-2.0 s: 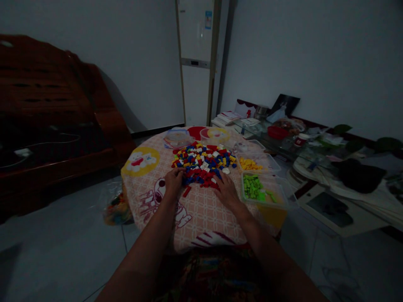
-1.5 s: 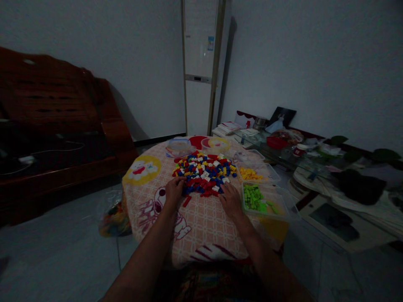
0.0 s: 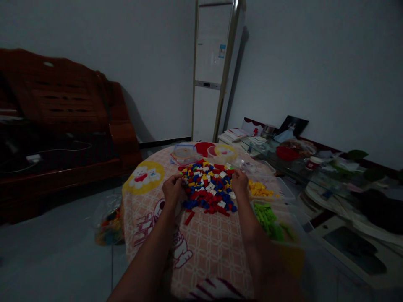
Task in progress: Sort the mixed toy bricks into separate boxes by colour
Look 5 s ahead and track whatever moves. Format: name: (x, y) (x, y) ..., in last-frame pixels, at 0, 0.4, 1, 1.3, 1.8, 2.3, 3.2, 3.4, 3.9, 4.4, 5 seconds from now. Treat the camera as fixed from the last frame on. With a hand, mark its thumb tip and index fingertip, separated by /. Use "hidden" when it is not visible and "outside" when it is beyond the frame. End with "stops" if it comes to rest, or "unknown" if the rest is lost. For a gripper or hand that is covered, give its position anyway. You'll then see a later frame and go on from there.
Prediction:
long red brick: hidden hidden (230, 172) (230, 172) hidden hidden (234, 169) (235, 168) (237, 165) (225, 149) hidden
left hand: (180, 180)/(183, 177) (186, 165)/(188, 162) (185, 161)/(187, 159) (186, 163)/(188, 161) stops
right hand: (233, 174)/(230, 170) (234, 165)/(231, 163) (236, 173)/(233, 175) (236, 175)/(235, 176) unknown

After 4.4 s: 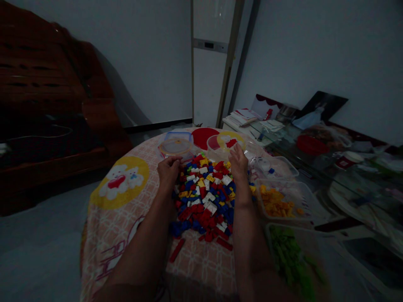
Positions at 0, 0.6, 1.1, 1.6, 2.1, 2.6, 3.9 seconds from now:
red brick: (220, 165) (220, 166) (234, 157) hidden hidden hidden hidden
red brick: hidden hidden hidden hidden (226, 169) (225, 158) hidden
left hand: (178, 162)/(181, 158) (178, 162)/(182, 158) (178, 162)/(181, 158) (179, 162)/(182, 158) (179, 162)/(182, 158) (178, 162)/(181, 158) (170, 162)/(173, 159)
right hand: (230, 154)/(231, 144) (217, 170)/(215, 166) (232, 158)/(231, 155) (226, 156)/(225, 151) (224, 174)/(220, 170) (229, 161)/(227, 158) (221, 176)/(217, 175)

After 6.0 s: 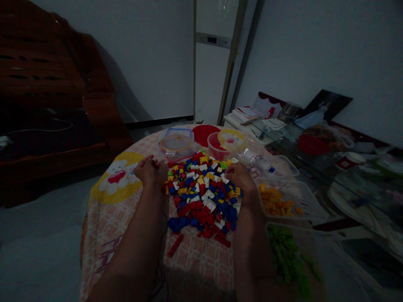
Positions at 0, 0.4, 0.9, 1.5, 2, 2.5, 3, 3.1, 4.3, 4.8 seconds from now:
white brick: hidden (229, 167) (249, 152) stops
right hand: (226, 177)/(224, 176) (228, 169)/(228, 166) (249, 155)/(252, 153) (232, 169)/(231, 168) (234, 167)/(233, 163) (247, 156)/(253, 152) (228, 161)/(225, 157) (224, 163)/(218, 159) (215, 172)/(212, 170) (229, 165)/(226, 161)

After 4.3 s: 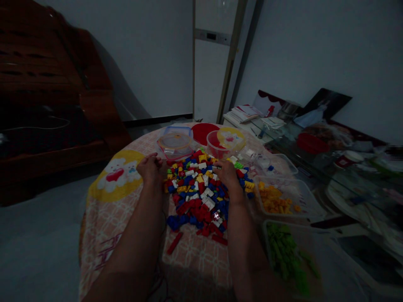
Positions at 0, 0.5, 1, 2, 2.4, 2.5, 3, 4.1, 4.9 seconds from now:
white brick: hidden hidden hidden hidden hidden (216, 175) (236, 156) hidden hidden
right hand: (214, 170)/(211, 168) (228, 164)/(225, 160) (235, 159)/(236, 154) (225, 167)/(223, 168) (216, 181)/(213, 177) (215, 178)/(213, 178) (236, 157)/(238, 154) (202, 179)/(210, 183) (243, 154)/(245, 158)

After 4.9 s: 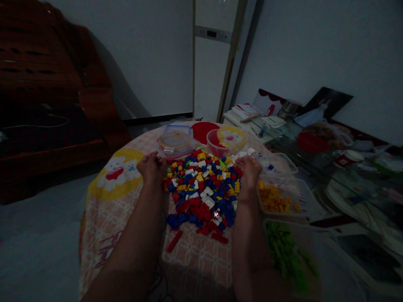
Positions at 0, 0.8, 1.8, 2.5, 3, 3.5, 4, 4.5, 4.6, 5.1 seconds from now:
white brick: hidden hidden hidden hidden hidden (209, 166) (220, 158) hidden hidden hidden
right hand: (243, 153)/(245, 157) (225, 173)/(224, 174) (235, 158)/(237, 160) (238, 155)/(240, 150) (206, 163)/(199, 162) (208, 170)/(205, 162) (217, 161)/(218, 156) unknown

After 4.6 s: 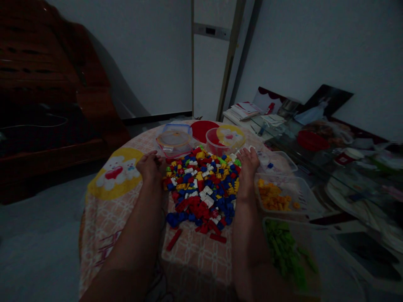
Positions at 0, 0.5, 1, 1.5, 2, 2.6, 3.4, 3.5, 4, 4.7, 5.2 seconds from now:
right hand: (242, 153)/(249, 145) (211, 166)/(209, 167) (212, 168)/(211, 171) (227, 154)/(228, 158) (246, 153)/(248, 150) (209, 166)/(210, 170) (224, 157)/(226, 158) (231, 155)/(234, 156) (248, 151)/(254, 147) (238, 163)/(238, 159) (241, 160)/(240, 158)

